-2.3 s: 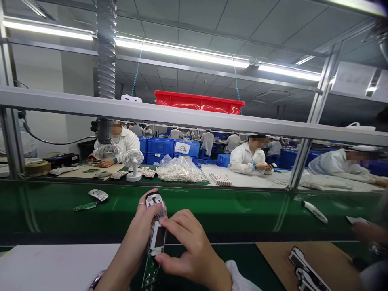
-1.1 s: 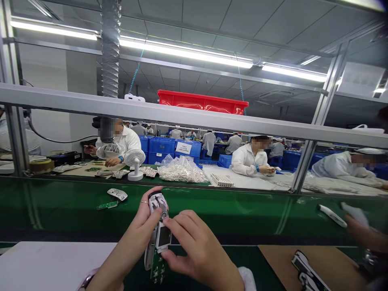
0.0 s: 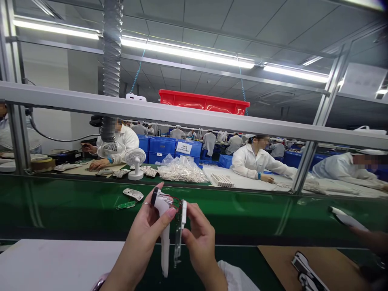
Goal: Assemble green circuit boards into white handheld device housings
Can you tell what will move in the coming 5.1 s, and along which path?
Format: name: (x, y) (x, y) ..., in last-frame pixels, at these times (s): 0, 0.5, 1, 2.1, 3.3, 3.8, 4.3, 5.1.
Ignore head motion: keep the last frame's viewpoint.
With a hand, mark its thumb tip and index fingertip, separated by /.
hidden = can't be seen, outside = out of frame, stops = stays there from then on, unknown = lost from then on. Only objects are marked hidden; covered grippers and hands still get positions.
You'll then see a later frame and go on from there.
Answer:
white plastic device housing: (164, 229) (166, 235) (162, 228) (158, 232) (139, 219) (140, 217) (157, 235) (166, 239)
green circuit board with display: (179, 231) (188, 227) (174, 232) (162, 234) (140, 212) (140, 221) (157, 241) (170, 244)
white plastic device housing: (133, 194) (133, 194) (133, 194) (133, 194) (133, 194) (165, 194) (153, 212) (116, 268)
green circuit board with display: (126, 205) (126, 205) (126, 205) (126, 205) (126, 205) (164, 204) hidden hidden
left hand: (173, 204)/(161, 185) (172, 204)/(165, 186) (167, 197)/(168, 190) (160, 200)/(164, 188) (138, 186)/(133, 173) (133, 189)/(139, 175) (152, 204)/(157, 181) (168, 209)/(165, 193)
right hand: (181, 236)/(181, 204) (191, 224)/(180, 202) (176, 236)/(179, 205) (165, 234)/(166, 211) (188, 197)/(190, 193) (173, 202)/(175, 202) unknown

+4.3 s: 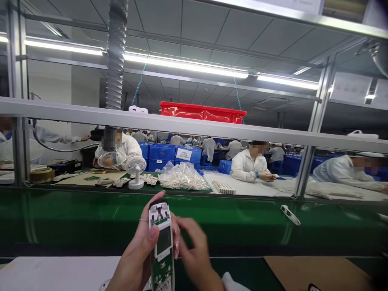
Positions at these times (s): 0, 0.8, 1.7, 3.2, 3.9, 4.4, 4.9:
white plastic device housing: (156, 223) (120, 285) stops
left hand: (157, 216)/(160, 192) (172, 221)/(168, 203) (173, 219)/(162, 198) (171, 215)/(167, 197) (183, 214)/(174, 202) (178, 209)/(167, 197) (173, 218)/(163, 194)

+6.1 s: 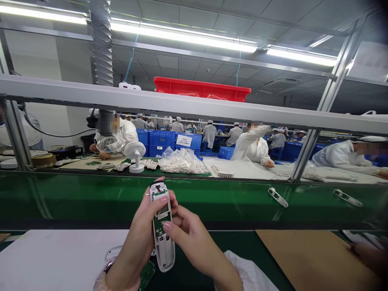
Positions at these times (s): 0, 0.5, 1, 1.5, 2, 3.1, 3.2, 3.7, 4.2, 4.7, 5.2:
white plastic device housing: (162, 226) (210, 194) (267, 209) (267, 209) (267, 209) (267, 209) (267, 209) (267, 209) (267, 209) (267, 209) hidden
green circuit board with display: (162, 218) (209, 192) (265, 207) (265, 207) (265, 207) (265, 207) (265, 207) (265, 207) (265, 207) (265, 207) hidden
white plastic device housing: (118, 254) (118, 254) (140, 255) (146, 229) (153, 216) (155, 224) (153, 225) (150, 228) (150, 238) (151, 234) (145, 237)
green circuit board with display: (147, 274) (147, 274) (147, 274) (172, 236) (181, 204) (161, 240) (159, 241) (156, 242) hidden hidden (141, 247)
left hand: (167, 193)/(162, 179) (160, 222)/(159, 209) (158, 245)/(149, 248) (164, 197)/(169, 204) (161, 189)/(167, 195) (164, 186)/(169, 194) (167, 188)/(165, 185) (165, 193)/(163, 178) (173, 219)/(156, 177) (167, 196)/(161, 177) (162, 189)/(159, 178)
right hand: (162, 227)/(159, 222) (209, 194)/(211, 194) (202, 197)/(204, 195) (179, 203)/(168, 215) (183, 206)/(178, 193) (166, 233)/(165, 204) (164, 235)/(164, 205) (163, 235)/(163, 208) (182, 230)/(175, 201) (173, 236)/(172, 203) (163, 238)/(165, 208)

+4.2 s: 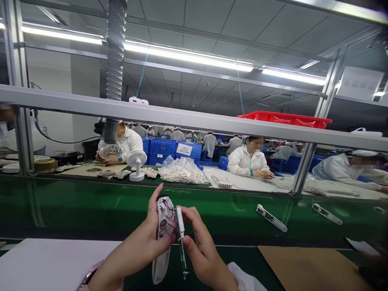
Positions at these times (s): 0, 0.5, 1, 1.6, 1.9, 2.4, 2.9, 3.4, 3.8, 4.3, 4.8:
white plastic device housing: (162, 240) (163, 235) (158, 239) (164, 232) (170, 235) (171, 236) (170, 218) (168, 214) (170, 216) (173, 229) (175, 230)
green circuit board with display: (182, 239) (175, 241) (163, 241) (170, 228) (175, 227) (180, 230) (188, 238) (187, 235) (177, 235) (180, 228) (184, 228)
left hand: (176, 228)/(160, 186) (171, 205)/(165, 186) (166, 197)/(163, 187) (173, 206)/(168, 191) (171, 204)/(166, 188) (178, 208)/(171, 186) (179, 220)/(165, 185) (172, 203)/(160, 185) (174, 213)/(165, 185) (177, 207)/(170, 187) (181, 215)/(169, 189)
right hand: (185, 239)/(179, 210) (177, 244)/(175, 212) (166, 246)/(169, 217) (175, 231)/(172, 212) (175, 232)/(180, 209) (173, 238)/(178, 212) (190, 240)/(182, 210) (188, 234)/(182, 208) (177, 235)/(181, 206) (176, 229)/(182, 209) (178, 238)/(183, 213)

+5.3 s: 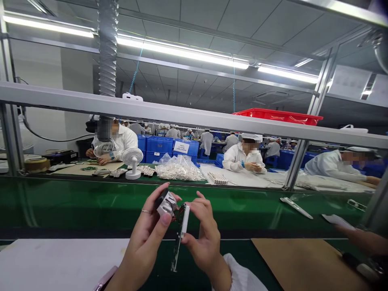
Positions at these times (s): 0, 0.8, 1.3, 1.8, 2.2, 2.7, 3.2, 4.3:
white plastic device housing: (164, 213) (160, 231) (167, 216) (168, 223) (170, 236) (170, 237) (171, 240) (162, 227)
green circuit board with display: (181, 236) (179, 235) (176, 227) (174, 222) (172, 228) (173, 228) (173, 228) (162, 217)
left hand: (167, 208)/(163, 185) (169, 206)/(167, 187) (166, 204)/(160, 181) (165, 204)/(164, 184) (167, 200)/(166, 186) (165, 199)/(165, 187) (169, 199)/(166, 190) (168, 195)/(164, 190)
right hand: (181, 243)/(185, 207) (180, 239)/(185, 207) (179, 230)/(184, 207) (175, 227)/(177, 207) (175, 227)/(181, 206) (174, 226)/(178, 205) (174, 223)/(176, 205) (163, 227)/(159, 234)

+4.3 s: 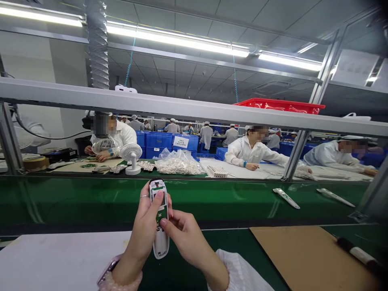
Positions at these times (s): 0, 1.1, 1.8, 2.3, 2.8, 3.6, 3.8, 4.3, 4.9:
white plastic device housing: (159, 219) (163, 219) (161, 219) (163, 219) (162, 220) (164, 223) (166, 222) (167, 229) (168, 231)
green circuit board with display: (160, 210) (162, 211) (160, 211) (162, 211) (164, 214) (163, 215) (166, 217) (166, 221) (167, 222)
left hand: (165, 188)/(162, 183) (165, 188)/(167, 192) (165, 186)/(165, 189) (165, 189)/(165, 190) (169, 192)/(166, 189) (167, 193)/(167, 191) (173, 198)/(167, 186) (173, 201)/(174, 192) (173, 198)/(176, 192)
right hand: (160, 219)/(158, 226) (160, 217)/(157, 218) (163, 214)/(158, 219) (166, 213)/(164, 222) (165, 216)/(173, 226) (172, 216)/(175, 193) (169, 219)/(174, 194) (173, 218)/(178, 192) (175, 215)/(177, 194)

